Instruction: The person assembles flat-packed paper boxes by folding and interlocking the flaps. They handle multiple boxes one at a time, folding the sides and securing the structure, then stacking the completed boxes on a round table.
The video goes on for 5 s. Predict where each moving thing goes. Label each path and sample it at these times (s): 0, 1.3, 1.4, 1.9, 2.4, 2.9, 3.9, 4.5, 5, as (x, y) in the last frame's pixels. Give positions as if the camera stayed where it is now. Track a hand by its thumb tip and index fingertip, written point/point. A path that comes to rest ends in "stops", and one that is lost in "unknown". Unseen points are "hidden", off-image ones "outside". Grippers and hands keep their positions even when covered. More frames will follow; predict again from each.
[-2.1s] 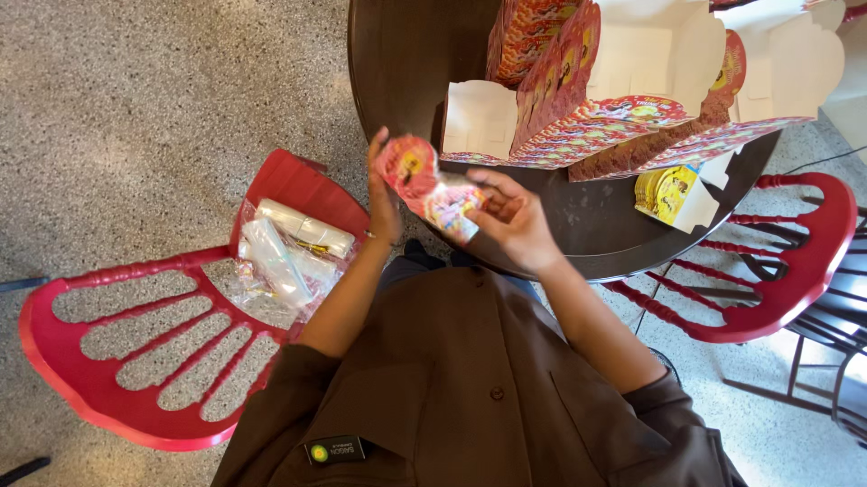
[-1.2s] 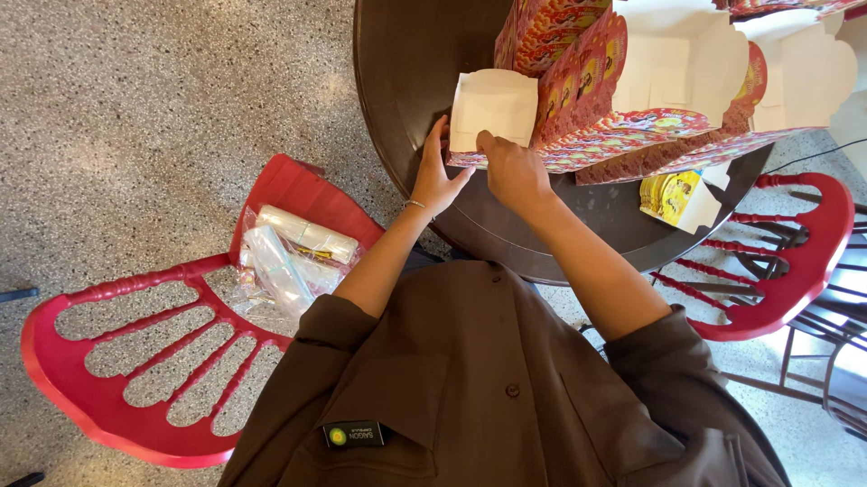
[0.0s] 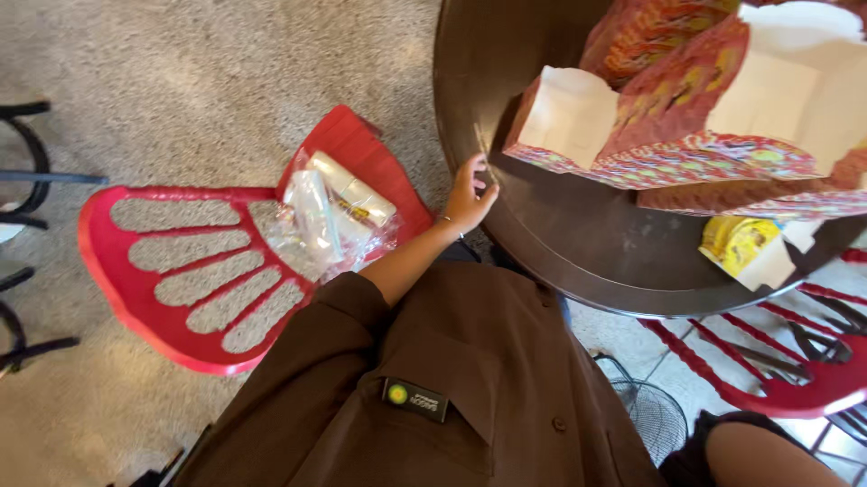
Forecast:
colorful printed paper box: (759, 246) (726, 212) (734, 215) (715, 221) (781, 284) (626, 285) (560, 267) (540, 279) (525, 280)
left hand: (497, 189)/(481, 155) (658, 245)/(667, 222) (688, 249)/(702, 234) outside outside (598, 265)/(590, 276) (542, 255)/(555, 223) (506, 265)/(537, 250) (510, 262)/(513, 268)
right hand: (651, 318)/(676, 268) (655, 247)/(696, 236) (655, 247)/(698, 233) (700, 247)/(690, 251) (812, 334)/(806, 319) (654, 326)/(649, 319) (552, 290)/(576, 250) (586, 294)/(573, 272) (570, 311)/(573, 303)

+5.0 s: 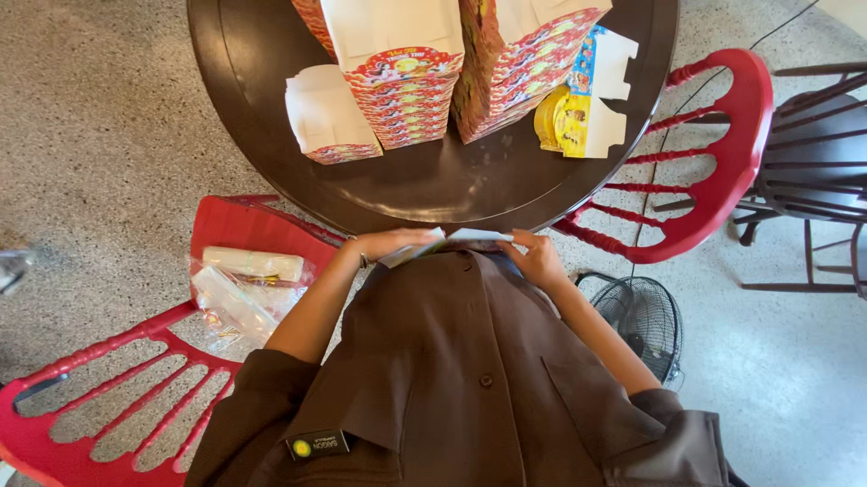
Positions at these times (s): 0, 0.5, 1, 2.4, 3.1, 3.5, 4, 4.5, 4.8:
colorful printed paper box: (447, 242) (456, 223) (456, 216) (455, 207) (457, 190) (456, 198) (461, 193) (453, 203) (455, 196)
left hand: (428, 233)/(440, 234) (426, 199)/(418, 186) (424, 194)/(421, 192) (439, 186)/(438, 182) (423, 204)/(424, 195) (453, 222)/(435, 191) (429, 204)/(424, 192) (439, 211)/(416, 184) (444, 197)/(414, 176)
right hand: (502, 244)/(503, 236) (500, 221)/(500, 208) (496, 241)/(492, 236) (465, 180)/(468, 171) (481, 197)/(483, 207) (491, 183)/(482, 213) (474, 198)/(488, 212) (466, 207)/(487, 214) (472, 197)/(492, 214)

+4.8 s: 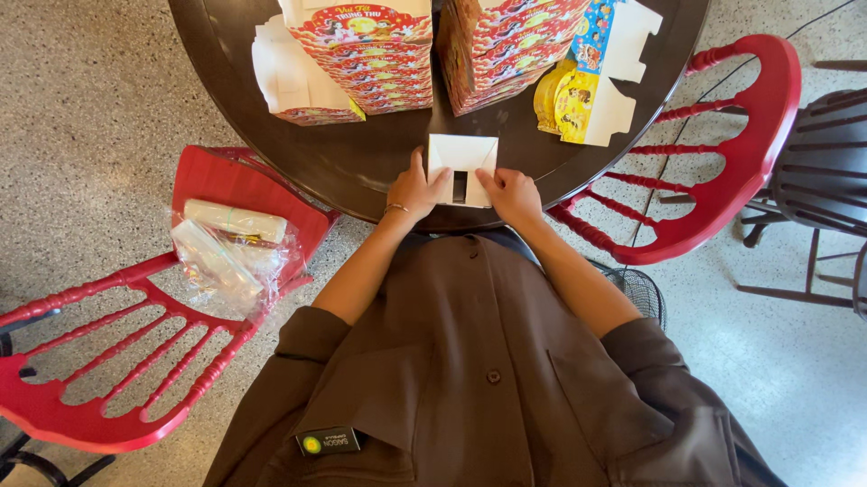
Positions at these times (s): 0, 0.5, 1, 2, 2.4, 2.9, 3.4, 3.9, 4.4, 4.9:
colorful printed paper box: (462, 170) (461, 170) (458, 175) (459, 185) (465, 191) (429, 198) (264, 38) (286, 31) (280, 43) (282, 59)
left hand: (450, 171)/(420, 145) (437, 175)/(411, 128) (439, 172)/(429, 143) (432, 174)/(436, 160) (439, 184)/(439, 168) (395, 178)/(391, 152) (280, 118)/(234, 90) (317, 104)/(257, 63) (318, 107)/(266, 69) (365, 174)/(363, 163)
right hand: (480, 174)/(499, 194) (486, 227)/(484, 202) (483, 185)/(494, 195) (486, 183)/(498, 152) (485, 180)/(501, 145) (460, 183)/(467, 142) (286, 116)/(265, 102) (303, 73)/(296, 66) (295, 99)/(274, 75) (535, 96)/(547, 80)

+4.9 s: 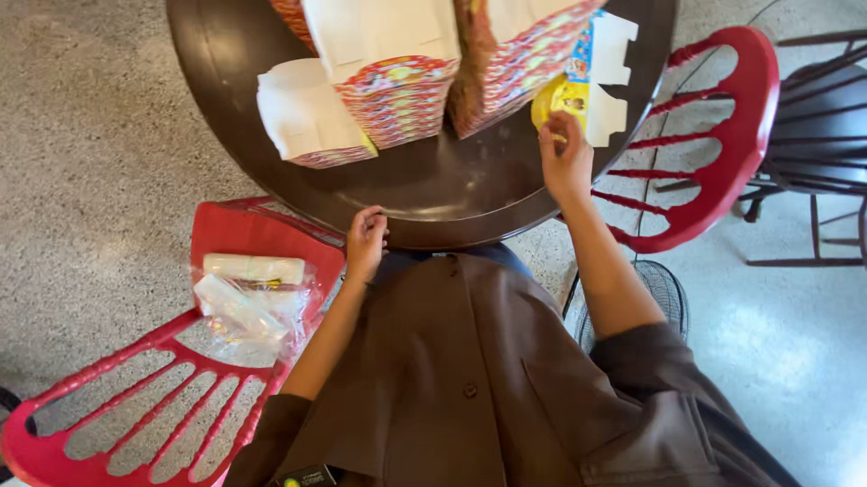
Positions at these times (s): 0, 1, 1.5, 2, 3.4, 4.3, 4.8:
colorful printed paper box: (589, 85) (612, 94) (523, 211) (470, 231) (449, 206) stops
left hand: (382, 219)/(379, 209) (490, 190)/(485, 179) (494, 199)/(515, 202) (463, 233)/(459, 241) (432, 198)/(413, 173) (433, 199)/(419, 188) (412, 196)/(409, 180)
right hand: (542, 128)/(551, 111) (657, 144)/(644, 152) (579, 237)/(581, 217) (487, 238)/(483, 200) (505, 214)/(500, 194) (470, 178)/(473, 163) (485, 180)/(485, 173)

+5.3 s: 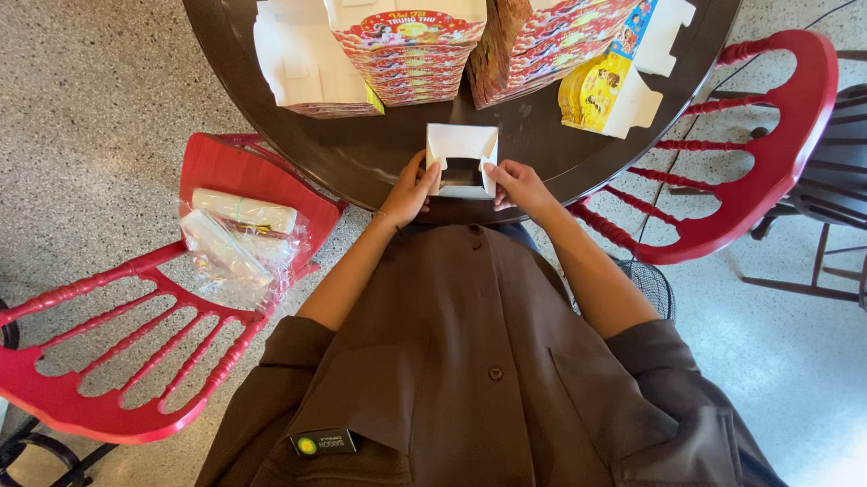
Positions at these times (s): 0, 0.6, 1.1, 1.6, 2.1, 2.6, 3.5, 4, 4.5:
left hand: (434, 168)/(430, 153) (466, 201)/(430, 150) (459, 190)/(435, 150) (446, 174)/(454, 143) (448, 168)/(425, 122) (446, 156)/(419, 126) (436, 137)/(429, 113) (454, 191)/(425, 140) (455, 183)/(421, 134)
right hand: (491, 165)/(495, 186) (490, 162)/(498, 185) (485, 165)/(510, 183) (481, 167)/(494, 146) (480, 166)/(503, 157) (489, 157)/(507, 177) (493, 138)/(502, 153) (493, 205)/(491, 185) (476, 171)/(488, 185)

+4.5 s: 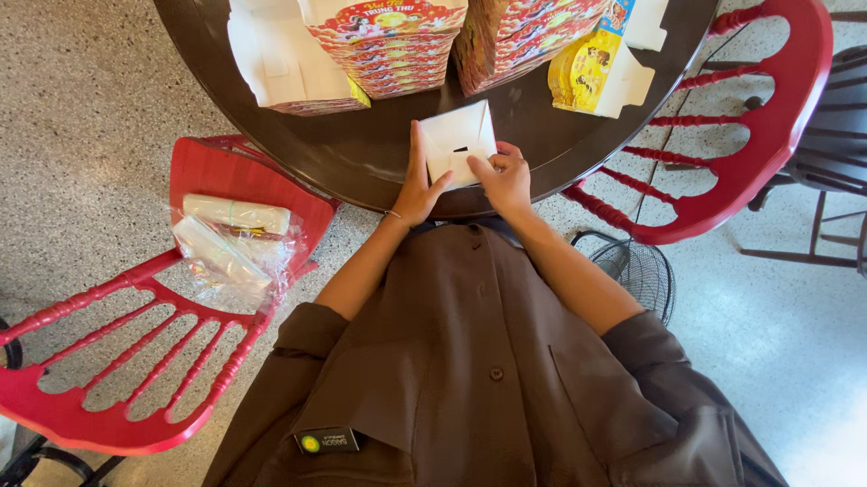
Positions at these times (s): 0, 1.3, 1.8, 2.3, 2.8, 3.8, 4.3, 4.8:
colorful printed paper box: (458, 145) (470, 169) (471, 173) (477, 177) (479, 191) (486, 211) (474, 203) (460, 234)
left hand: (452, 175)/(415, 126) (454, 210)/(442, 123) (456, 213)/(440, 129) (465, 222)/(437, 135) (471, 236)/(446, 151) (476, 256)/(462, 170) (450, 218)/(451, 155) (427, 195)/(462, 208)
right hand: (473, 161)/(486, 175) (476, 173)/(499, 138) (485, 165)/(508, 129) (495, 167)/(513, 127) (501, 171)/(511, 135) (514, 173)/(507, 149) (514, 184)/(510, 152) (498, 234)/(489, 211)

